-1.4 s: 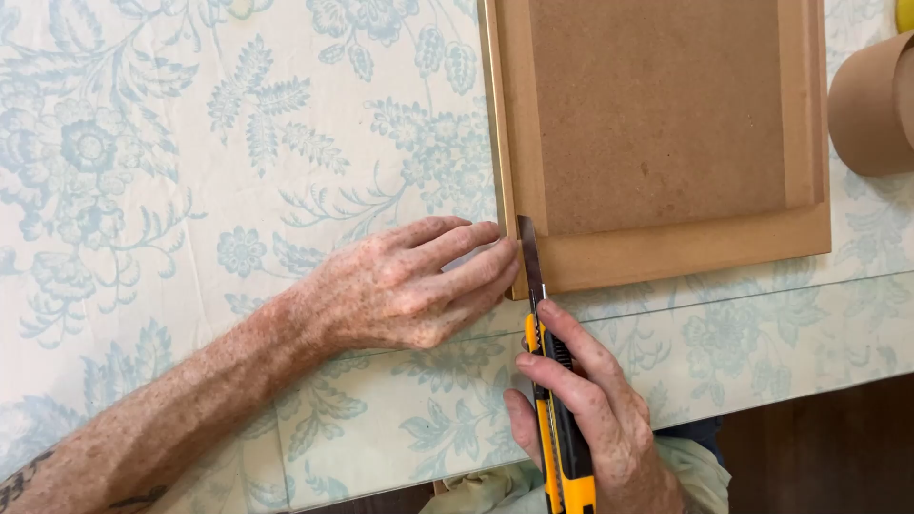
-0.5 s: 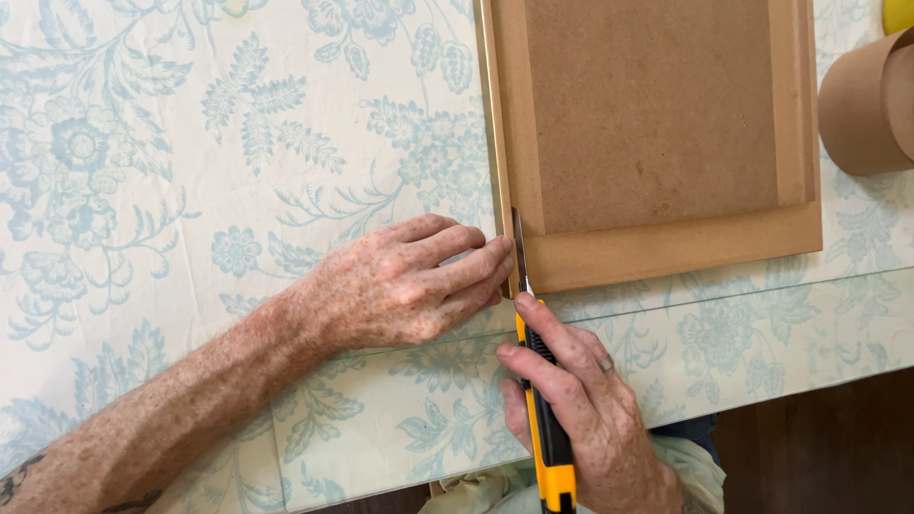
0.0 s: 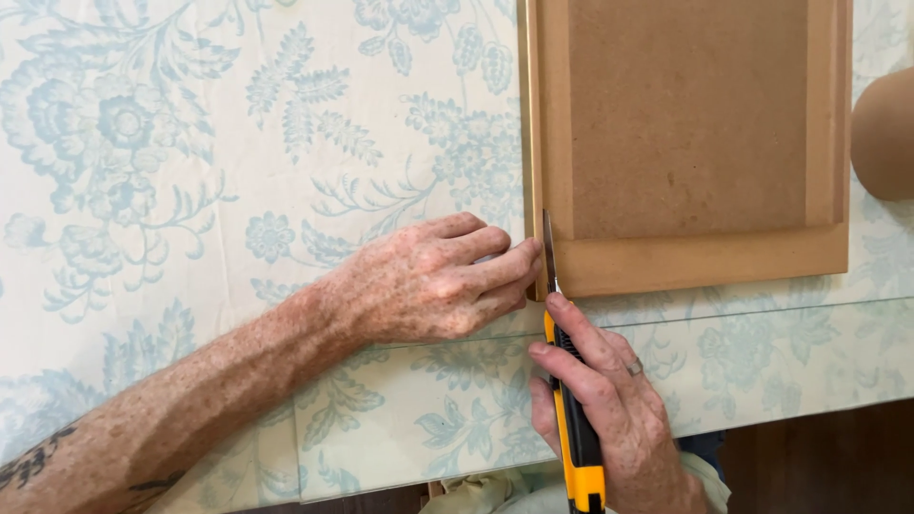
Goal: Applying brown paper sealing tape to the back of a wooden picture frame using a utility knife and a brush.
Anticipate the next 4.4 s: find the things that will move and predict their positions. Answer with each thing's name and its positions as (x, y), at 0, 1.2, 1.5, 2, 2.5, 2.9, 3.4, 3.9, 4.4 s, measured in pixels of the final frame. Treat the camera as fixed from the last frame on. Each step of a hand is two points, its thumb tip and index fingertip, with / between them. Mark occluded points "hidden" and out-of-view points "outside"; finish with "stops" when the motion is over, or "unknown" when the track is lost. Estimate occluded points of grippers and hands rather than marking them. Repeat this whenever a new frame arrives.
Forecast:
yellow and black utility knife: (570, 385) (585, 443) (761, 444) outside outside (897, 364) (893, 357) (881, 353) (885, 368)
left hand: (521, 271)/(518, 267) (539, 297)/(531, 262) (639, 250)/(612, 253) (841, 202)/(830, 203) (828, 233)/(833, 203) (847, 237)/(840, 234) (834, 233)/(844, 231) (829, 231)/(837, 230) (831, 225)/(837, 228)
right hand: (539, 373)/(539, 346) (548, 449)/(556, 422) (719, 456)/(757, 435) (911, 426)/outside outside (849, 343)/(888, 322) (839, 325)/(879, 306) (841, 323)/(865, 304) (839, 340)/(870, 318)

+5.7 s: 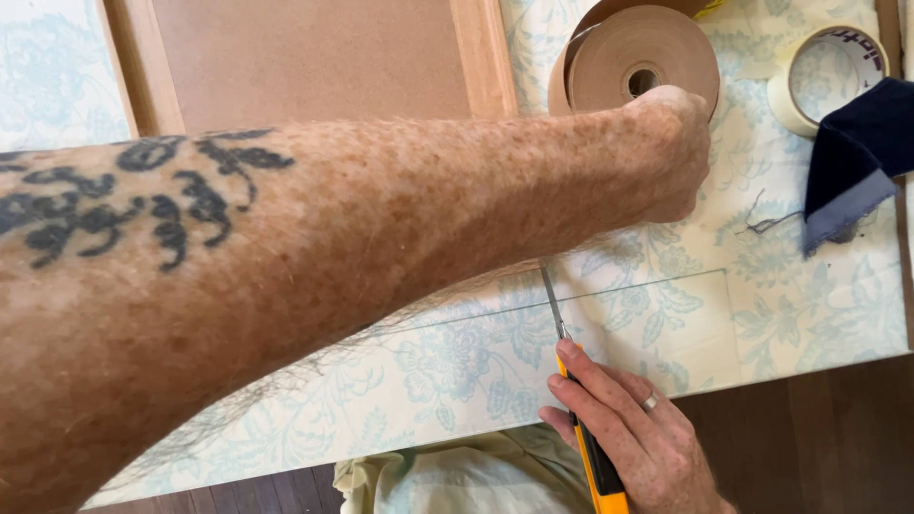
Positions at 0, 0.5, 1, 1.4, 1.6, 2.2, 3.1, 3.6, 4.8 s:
yellow and black utility knife: (588, 431) outside (809, 247) (825, 260) stops
left hand: (590, 195)/(629, 194) (627, 187)/(596, 199) (239, 329)/(226, 310) (202, 327)/(194, 344) (205, 325)/(193, 345) (215, 329)/(203, 337) (172, 330)/(179, 355) (171, 337)/(193, 315) (213, 335)/(219, 347)
right hand: (543, 407)/(558, 381) outside (778, 278)/(843, 216) (538, 276)/(538, 263) (543, 275)/(544, 265) (364, 305)/(363, 297) (213, 334)/(210, 327) (257, 315)/(262, 319) (528, 283)/(527, 265)

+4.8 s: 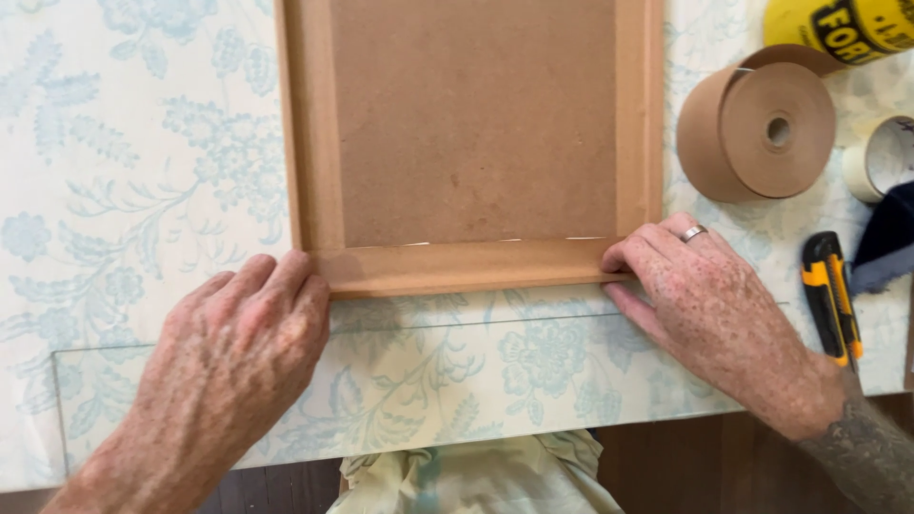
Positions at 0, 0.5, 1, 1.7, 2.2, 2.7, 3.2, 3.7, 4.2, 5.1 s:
left hand: (304, 298)/(307, 313) (292, 304)/(309, 283) (286, 310)/(305, 308) (285, 304)/(299, 313) (291, 302)/(304, 316) (288, 316)/(305, 304) (296, 298)/(312, 322) (295, 279)/(276, 286) (281, 296)/(288, 310) (279, 290)/(284, 305)
right hand: (612, 289)/(618, 273) (439, 295)/(441, 282) (363, 303)/(345, 285) (628, 285)/(639, 272) (630, 288)/(637, 274) (540, 285)/(537, 277) (428, 292)/(420, 285) (349, 313)/(346, 295) (403, 309)/(360, 282) (624, 292)/(644, 273)

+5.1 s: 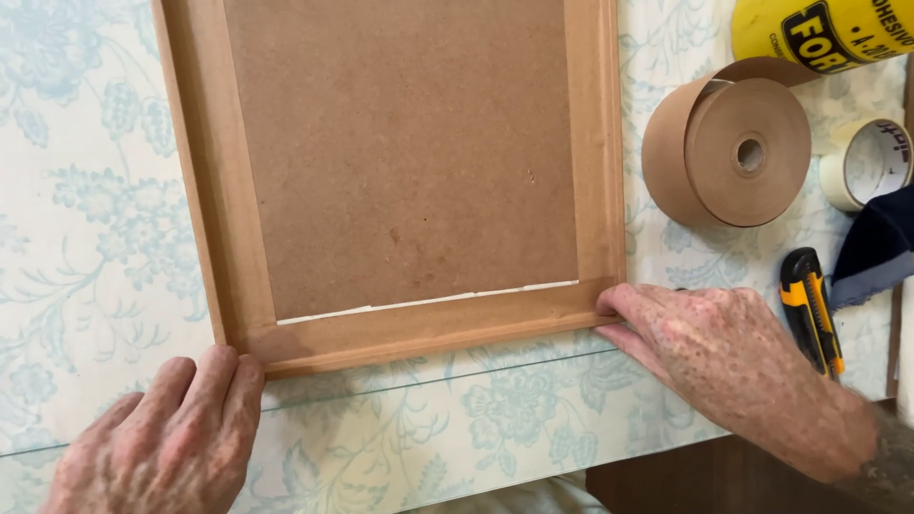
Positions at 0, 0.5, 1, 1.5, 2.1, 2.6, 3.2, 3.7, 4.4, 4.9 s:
dark navy cloth: (877, 246) (877, 246) (877, 246) outside outside (698, 436) (770, 473) (519, 301) (249, 296) (256, 219)
left hand: (215, 372)/(225, 383) (327, 367)/(336, 352) (338, 357)/(318, 375) (284, 373)/(321, 337) (388, 439)/(374, 417) (684, 475)/(662, 434) outside (511, 476)/(472, 424) (395, 419)/(332, 377) (396, 427)/(325, 376)
right hand: (600, 329)/(620, 309) (472, 336)/(477, 328) (499, 336)/(522, 327) (904, 233)/outside outside (728, 494)/(628, 325) (842, 492)/(748, 415) (522, 345)/(464, 338) (262, 369)/(229, 368) (294, 262)/(229, 277)

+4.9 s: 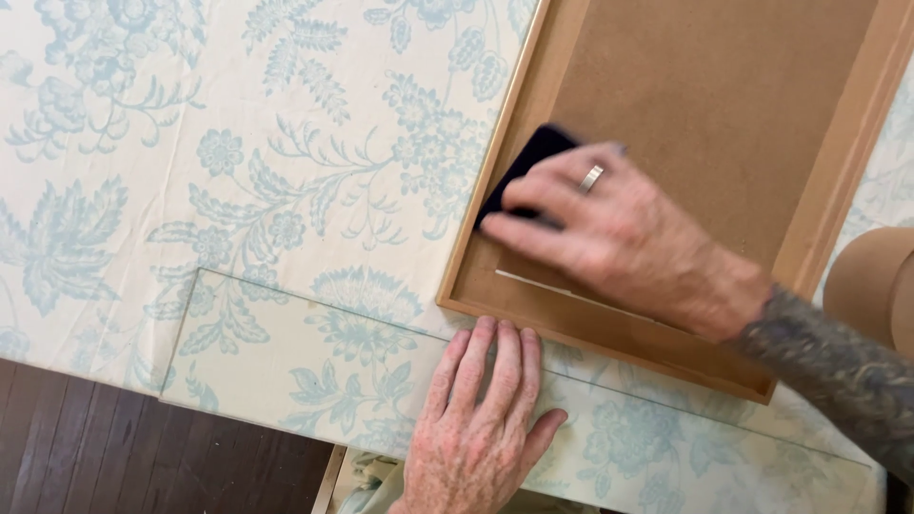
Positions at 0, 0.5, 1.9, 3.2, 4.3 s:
dark navy cloth: (531, 183) (510, 239) (796, 339) (854, 367) (584, 366)
left hand: (571, 405)/(531, 335) (562, 403)/(522, 335) (566, 398)/(519, 330) (535, 378)/(525, 337) (479, 214)/(525, 142)
right hand: (535, 230)/(495, 219) (491, 292)/(463, 286) (776, 376)/(733, 376) (818, 379)/(773, 364) (588, 376)/(553, 346)

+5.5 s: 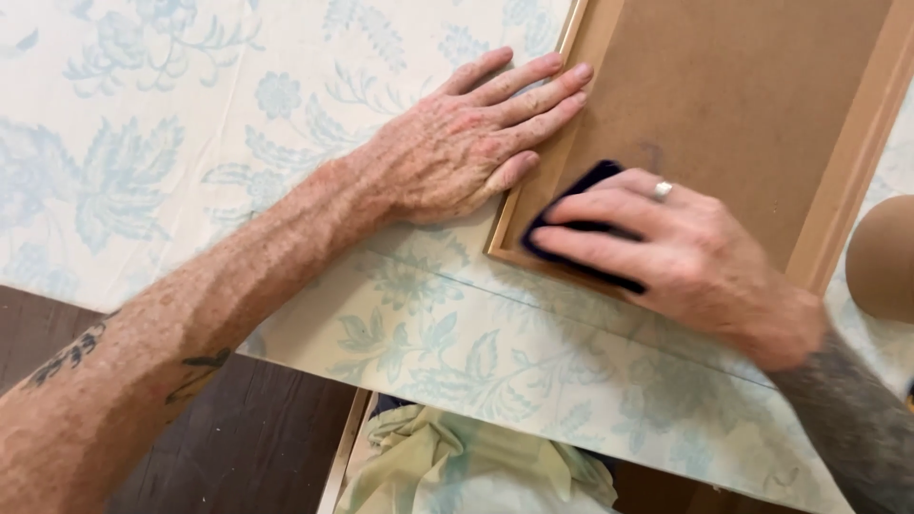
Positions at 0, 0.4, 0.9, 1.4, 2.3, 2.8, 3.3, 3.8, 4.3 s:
dark navy cloth: (586, 226) (550, 204) (556, 166) (577, 176) (566, 178) (677, 241) (832, 305) (836, 290) (813, 285)
left hand: (537, 155)/(587, 96) (535, 155)/(585, 90) (536, 155)/(585, 91) (534, 154)/(584, 94) (534, 156)/(586, 90) (542, 175)/(593, 101) (542, 182)/(585, 107) (641, 363)/(735, 322) (703, 403)/(755, 343)
right hand: (574, 248)/(541, 230) (543, 254)/(514, 246) (537, 201)/(521, 198) (568, 235)/(537, 220) (548, 250)/(511, 234) (660, 292)/(627, 283) (824, 357)/(786, 342) (821, 369)/(794, 341) (824, 357)/(799, 346)

